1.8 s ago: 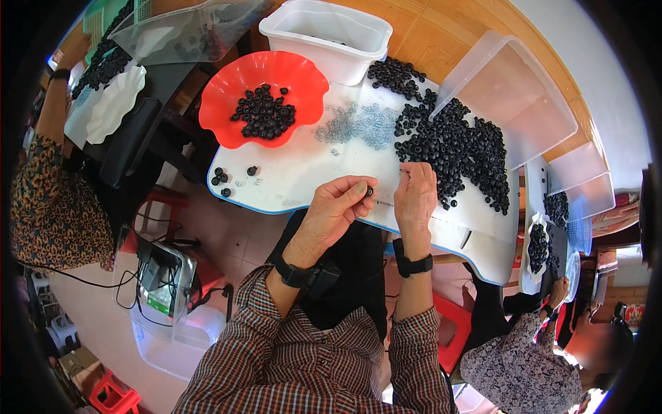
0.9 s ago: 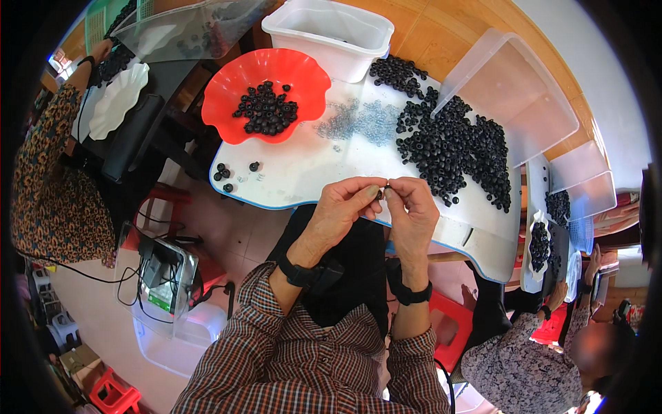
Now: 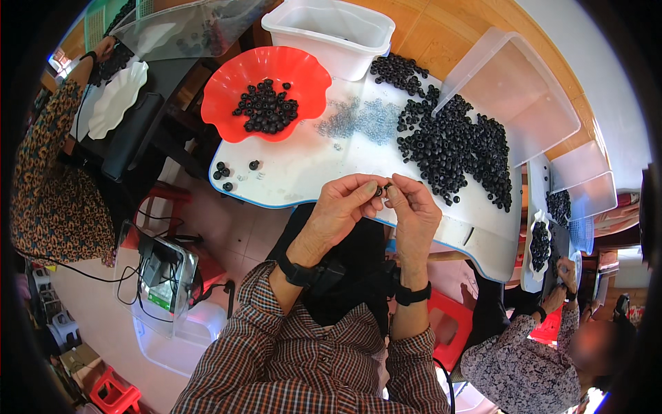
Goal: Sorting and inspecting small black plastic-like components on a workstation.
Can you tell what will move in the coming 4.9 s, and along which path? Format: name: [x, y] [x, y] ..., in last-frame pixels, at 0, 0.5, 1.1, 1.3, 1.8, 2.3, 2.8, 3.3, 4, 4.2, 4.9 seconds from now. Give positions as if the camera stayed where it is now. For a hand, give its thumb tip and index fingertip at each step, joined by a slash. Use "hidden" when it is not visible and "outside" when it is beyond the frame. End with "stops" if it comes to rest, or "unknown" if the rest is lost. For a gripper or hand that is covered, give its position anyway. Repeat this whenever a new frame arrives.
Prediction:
right hand: [393, 188]/[395, 178] [393, 191]/[397, 181] [387, 193]/[392, 185] [386, 192]/[392, 184] [382, 195]/[388, 187] [384, 196]/[387, 187] [385, 196]/[388, 189] [394, 196]/[394, 187] [391, 198]/[392, 191] [391, 199]/[393, 193] [390, 202]/[394, 198]

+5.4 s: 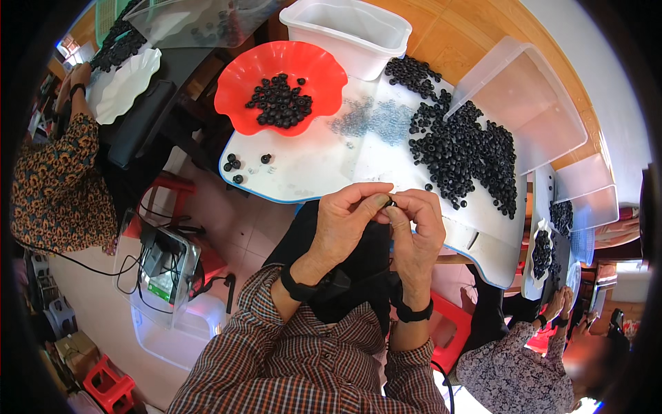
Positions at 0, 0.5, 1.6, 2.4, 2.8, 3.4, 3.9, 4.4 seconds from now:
round black plastic shell: [390, 202] [389, 202] [391, 202] [389, 206] [388, 208] [388, 213] [383, 219] hidden
left hand: [382, 199]/[389, 186] [380, 200]/[390, 192] [380, 198]/[389, 191] [378, 199]/[388, 193] [379, 203]/[388, 196] [381, 207]/[390, 201] [377, 211]/[386, 204] [375, 219]/[379, 206]
right hand: [391, 207]/[398, 202] [392, 206]/[397, 201] [394, 210]/[395, 199] [395, 211]/[399, 208] [395, 215]/[399, 212] [395, 220]/[401, 216] [390, 224]/[395, 219] [379, 228]/[385, 221]

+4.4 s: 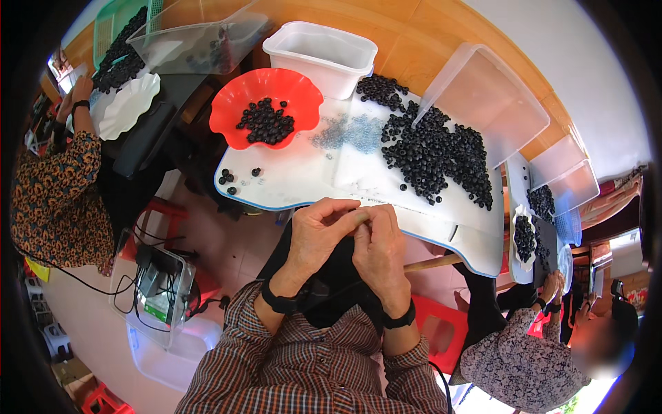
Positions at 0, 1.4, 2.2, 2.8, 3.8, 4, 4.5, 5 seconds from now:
left hand: [356, 215]/[358, 204] [269, 120]/[282, 129] [324, 157]/[327, 151] [368, 179]/[369, 175] [365, 176]/[366, 177] [365, 172]/[364, 177] [364, 167]/[362, 176] [360, 168]/[362, 174]
right hand: [360, 222]/[365, 215] [367, 219]/[370, 214] [379, 211]/[382, 208] [377, 182]/[367, 187] [374, 179]/[370, 186] [373, 177]/[369, 184] [368, 183]/[372, 183] [373, 182]/[377, 181]

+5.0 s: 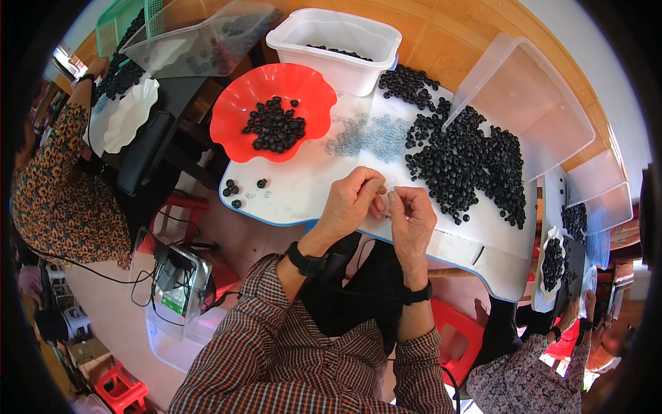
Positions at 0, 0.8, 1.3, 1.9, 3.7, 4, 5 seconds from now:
round black plastic shell: [428, 203] [428, 203] [428, 203] [428, 203] [403, 210] [397, 214] [367, 194]
left hand: [379, 181]/[381, 186] [382, 187]/[387, 188] [380, 181]/[384, 185] [381, 172]/[379, 177] [398, 203]/[407, 205] [392, 209]/[401, 210] [358, 186]/[373, 185]
right hand: [393, 196]/[398, 196] [396, 193]/[394, 194] [395, 194]/[392, 196] [426, 221]/[430, 222] [409, 219]/[413, 217] [402, 220]/[406, 218] [386, 169]/[390, 168]

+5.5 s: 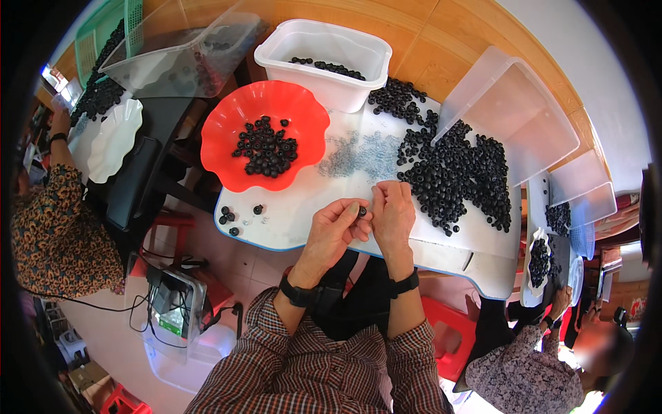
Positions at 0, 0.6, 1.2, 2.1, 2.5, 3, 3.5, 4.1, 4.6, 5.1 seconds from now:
round black plastic shell: [362, 211] [362, 211] [362, 212] [362, 211] [362, 210] [375, 220] [387, 226] stops
small black plastic insert: hidden hidden hidden [396, 202] [394, 203] [400, 220] [400, 228] [396, 229] [395, 228] hidden
left hand: [352, 205]/[366, 202] [353, 204]/[368, 202] [352, 206]/[366, 203] [352, 205]/[365, 203] [352, 205]/[365, 203] [365, 213]/[378, 211] [378, 220]/[390, 219] [382, 223]/[392, 221] [380, 225]/[389, 218] [377, 223]/[386, 222]
right hand: [378, 191]/[381, 188] [376, 184]/[379, 182] [407, 199]/[409, 194] [401, 205]/[406, 199] [398, 207]/[397, 199] [403, 224]/[400, 213] [399, 237]/[404, 226] [393, 238]/[400, 227] [390, 237]/[397, 225] [390, 236]/[392, 224]

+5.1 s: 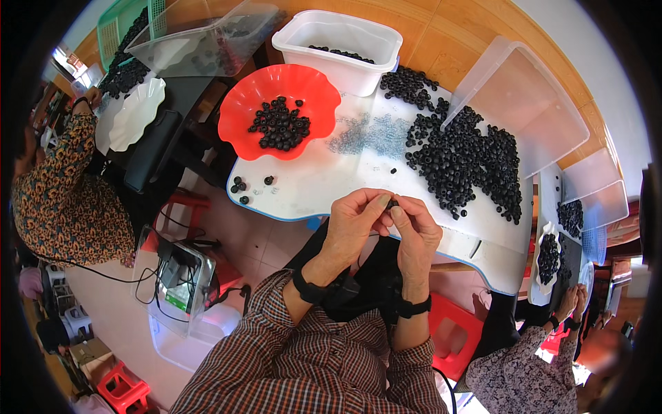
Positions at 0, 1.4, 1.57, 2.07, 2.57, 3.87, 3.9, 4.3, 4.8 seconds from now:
round black plastic shell: [392, 204] [381, 209] [380, 211] [376, 209] hidden hidden hidden hidden hidden
left hand: [382, 197]/[392, 197] [375, 201]/[388, 197] [371, 202]/[388, 200] [368, 201]/[384, 197] [375, 206]/[386, 202] [353, 162]/[353, 157] [362, 167]/[361, 162] [372, 171]/[371, 167] [401, 192]/[403, 197]
right hand: [395, 212]/[397, 200] [397, 220]/[401, 208] [403, 219]/[405, 209] [395, 213]/[394, 202] [369, 209]/[377, 191] [411, 197]/[412, 192] [411, 197]/[412, 192] [408, 199]/[409, 193] [408, 202]/[412, 193]

